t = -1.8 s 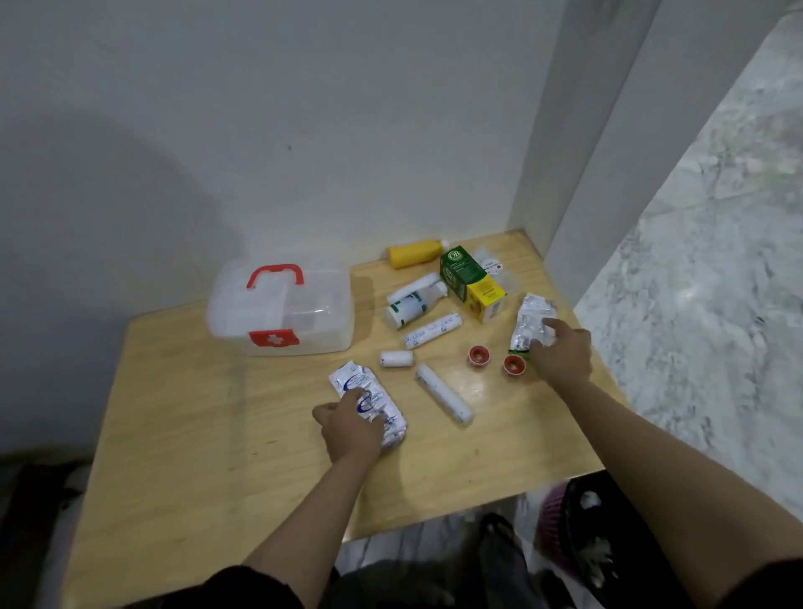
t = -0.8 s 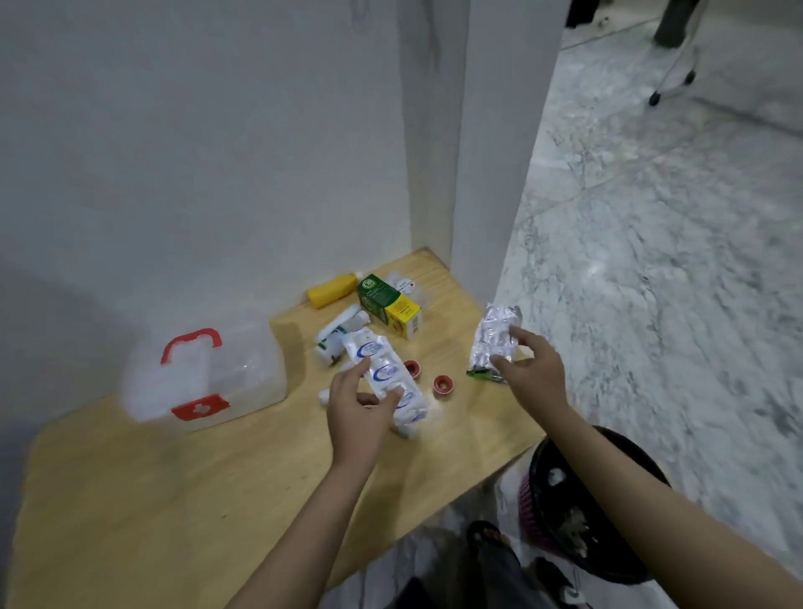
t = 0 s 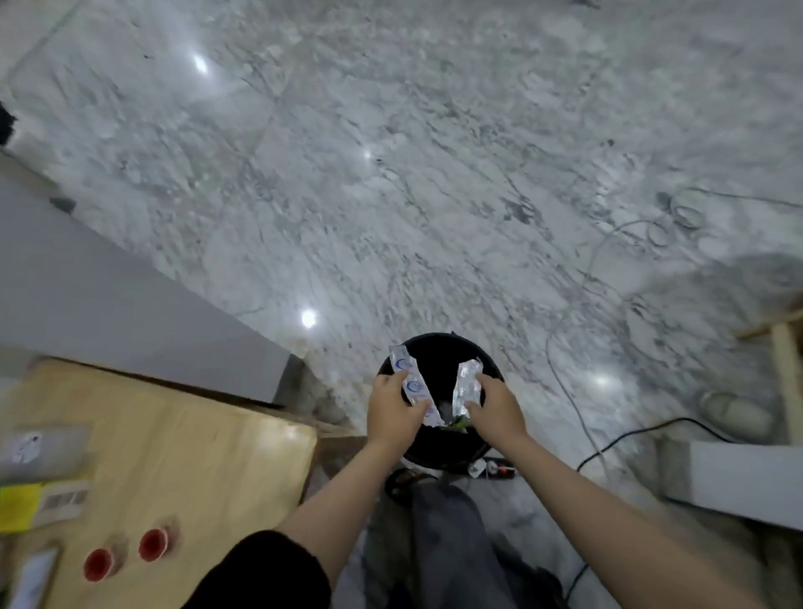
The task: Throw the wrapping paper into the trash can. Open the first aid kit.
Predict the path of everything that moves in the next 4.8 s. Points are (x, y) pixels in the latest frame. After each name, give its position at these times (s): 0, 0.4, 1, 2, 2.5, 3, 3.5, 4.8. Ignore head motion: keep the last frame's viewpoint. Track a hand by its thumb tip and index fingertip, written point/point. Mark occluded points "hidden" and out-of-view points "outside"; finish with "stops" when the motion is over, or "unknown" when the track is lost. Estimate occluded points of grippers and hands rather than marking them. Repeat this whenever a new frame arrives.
white wrapper with blue logos: (414, 384) (438, 398) (438, 398) hidden hidden hidden hidden hidden
silver and green foil wrapper: (465, 392) (457, 425) (457, 425) hidden hidden hidden hidden hidden
left hand: (426, 399)/(405, 369) (432, 388)/(407, 364) (226, 496)/(187, 454) outside outside outside outside outside
right hand: (468, 402)/(476, 375) (480, 395)/(494, 370) (280, 442)/(291, 391) outside outside outside outside outside

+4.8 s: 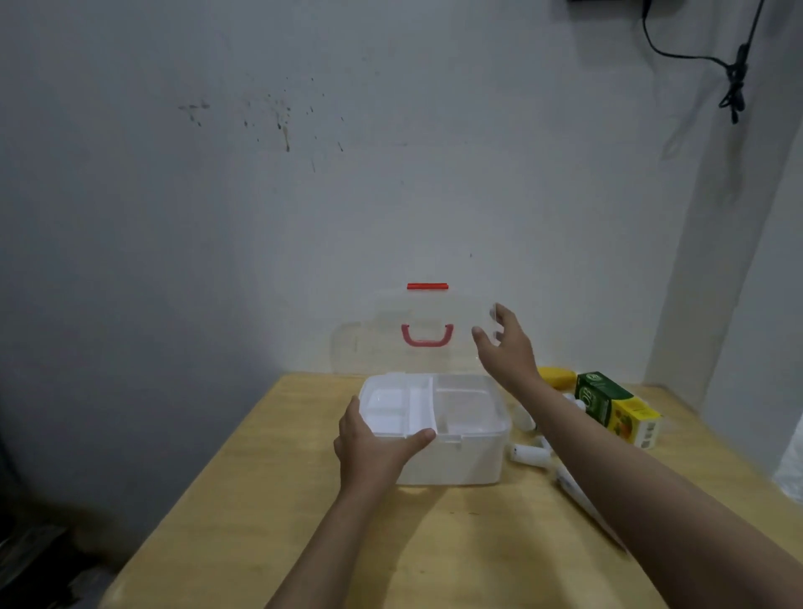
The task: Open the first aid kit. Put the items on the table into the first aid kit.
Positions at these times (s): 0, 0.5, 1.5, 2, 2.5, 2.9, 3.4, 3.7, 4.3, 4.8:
translucent first aid kit with red handle: (433, 412) (431, 395) stops
green and yellow medicine box: (616, 408) (616, 408) (606, 374) (503, 345) (459, 387) (452, 388) (443, 402) stops
left hand: (430, 429)/(356, 391) (428, 411)/(363, 378) (421, 412)/(358, 381) (424, 412)/(360, 381) (424, 412)/(361, 381) (423, 412)/(361, 381) (423, 412)/(360, 381) (422, 412)/(360, 380) (422, 412)/(360, 381) (411, 405)/(360, 381)
right hand: (475, 328)/(496, 306) (463, 326)/(487, 308) (629, 390)/(637, 377) (545, 331)/(541, 316) (464, 369)/(464, 350) (460, 367)/(460, 354) (443, 401)/(448, 398) (442, 411)/(449, 406) (462, 378)/(461, 377) (648, 400)/(651, 396)

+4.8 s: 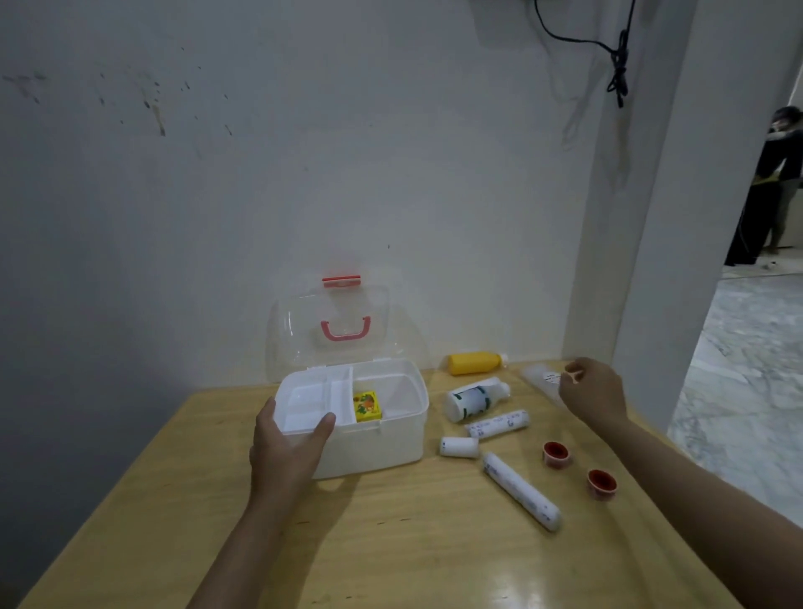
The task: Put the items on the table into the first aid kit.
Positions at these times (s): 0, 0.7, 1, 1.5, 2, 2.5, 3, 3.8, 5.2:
clear flat plastic case with round sticker: (547, 380) (541, 374) (482, 341) (381, 387) (370, 388) (365, 396) (362, 399) (362, 399) hidden
white bottle with green label: (476, 399) (476, 399) (476, 399) (476, 399) (476, 399) (476, 399) (476, 399) (477, 399) (375, 401)
right hand: (565, 378)/(567, 373) (557, 382)/(565, 369) (509, 349)/(515, 327) (400, 386)/(400, 365) (394, 388)/(390, 376) (363, 404)/(361, 389) (408, 357)/(409, 351) (502, 400)/(499, 379) (381, 388)/(378, 369)

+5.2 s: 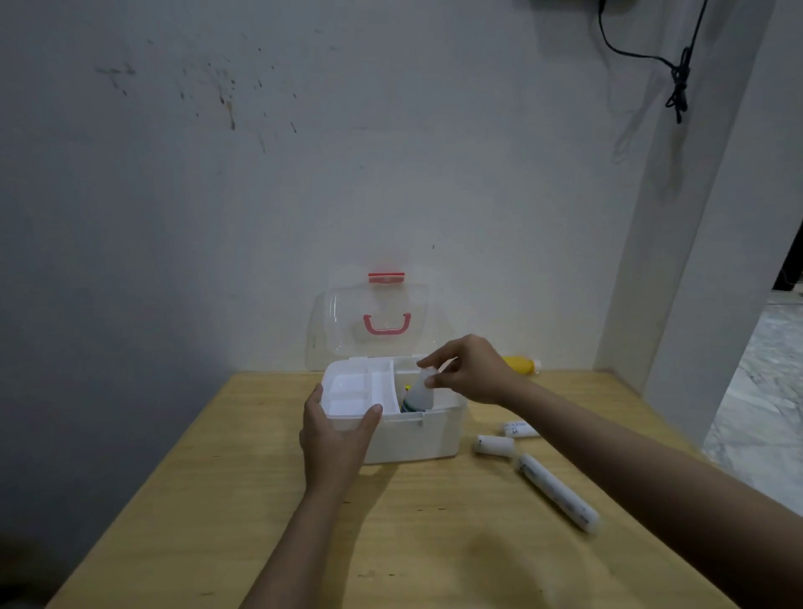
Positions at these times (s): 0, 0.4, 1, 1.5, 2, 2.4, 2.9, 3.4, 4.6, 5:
long white bandage roll: (557, 492) (557, 492) (549, 487) (525, 437) (398, 376) (377, 385) stops
medium white bandage roll: (522, 429) (522, 429) (522, 429) (522, 429) (522, 429) (522, 429) (522, 429) (529, 427) (508, 403) (518, 368)
medium white bandage roll: (503, 385) (503, 385) (503, 385) (503, 385) (503, 385) (503, 385) (503, 385) (503, 385) (502, 387) (504, 357)
right hand: (426, 381)/(422, 363) (419, 390)/(414, 376) (545, 485)/(545, 463) (525, 444)/(529, 433) (388, 365)/(391, 364) (377, 390)/(385, 388) (444, 360)/(444, 360) (536, 437)/(529, 425) (509, 419)/(502, 390) (513, 384)/(510, 360)

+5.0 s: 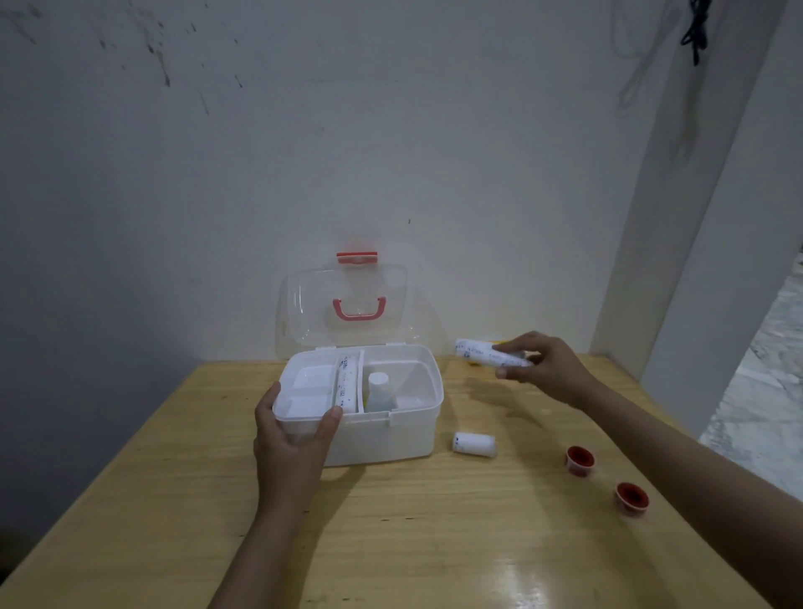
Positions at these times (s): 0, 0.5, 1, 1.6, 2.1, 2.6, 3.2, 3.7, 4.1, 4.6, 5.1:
medium white bandage roll: (498, 359) (421, 365) (401, 383) (406, 382) (408, 376) stops
medium white bandage roll: (481, 349) (413, 359) (398, 369) stops
yellow bottle with white cap: (499, 345) (499, 345) (499, 345) (497, 349) (495, 351) (490, 357) (474, 331) (424, 382) (417, 393) stops
short white bandage roll: (474, 443) (474, 443) (474, 443) (474, 443) (474, 443) (474, 443) (474, 443) (474, 443) (474, 443) (474, 442) (450, 366)
right hand: (495, 375)/(492, 348) (431, 364)/(418, 347) (414, 393)/(391, 354) (408, 366)/(405, 327) (520, 358)/(525, 343) (516, 369)/(520, 361) (508, 313)/(507, 299) (427, 362)/(421, 350) (420, 388)/(410, 373) (475, 455)/(471, 435) (450, 371)/(446, 364)

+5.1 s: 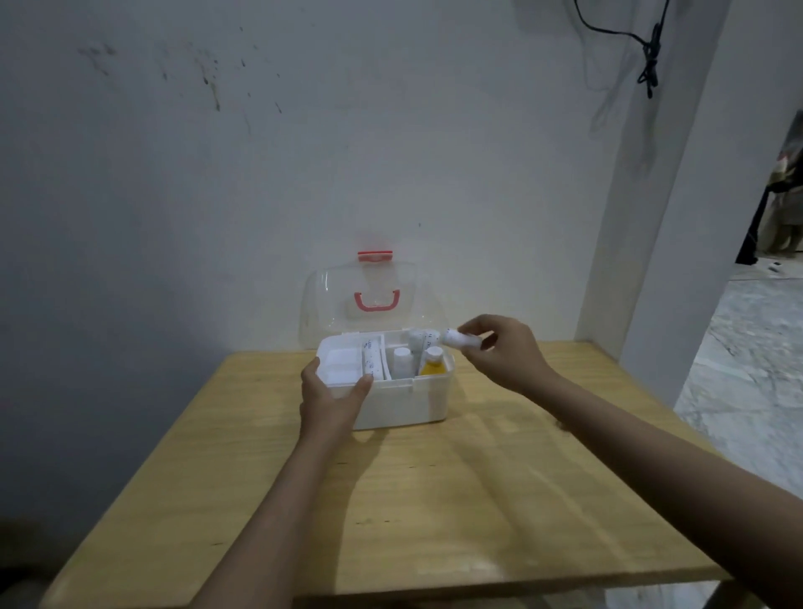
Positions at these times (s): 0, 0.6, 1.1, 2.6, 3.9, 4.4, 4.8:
short white bandage roll: (462, 339) (341, 365) (337, 375) stops
red and white tape roll: (566, 417) (566, 417) (566, 417) (529, 385) (327, 356) stops
red and white tape roll: hidden hidden hidden (553, 394) (346, 349) stops
right hand: (462, 341)/(459, 337) (349, 366)/(344, 352) (443, 355)/(438, 344) (525, 394)/(529, 388) (349, 338)/(340, 328) (399, 294)/(415, 257) (412, 281)/(429, 245)

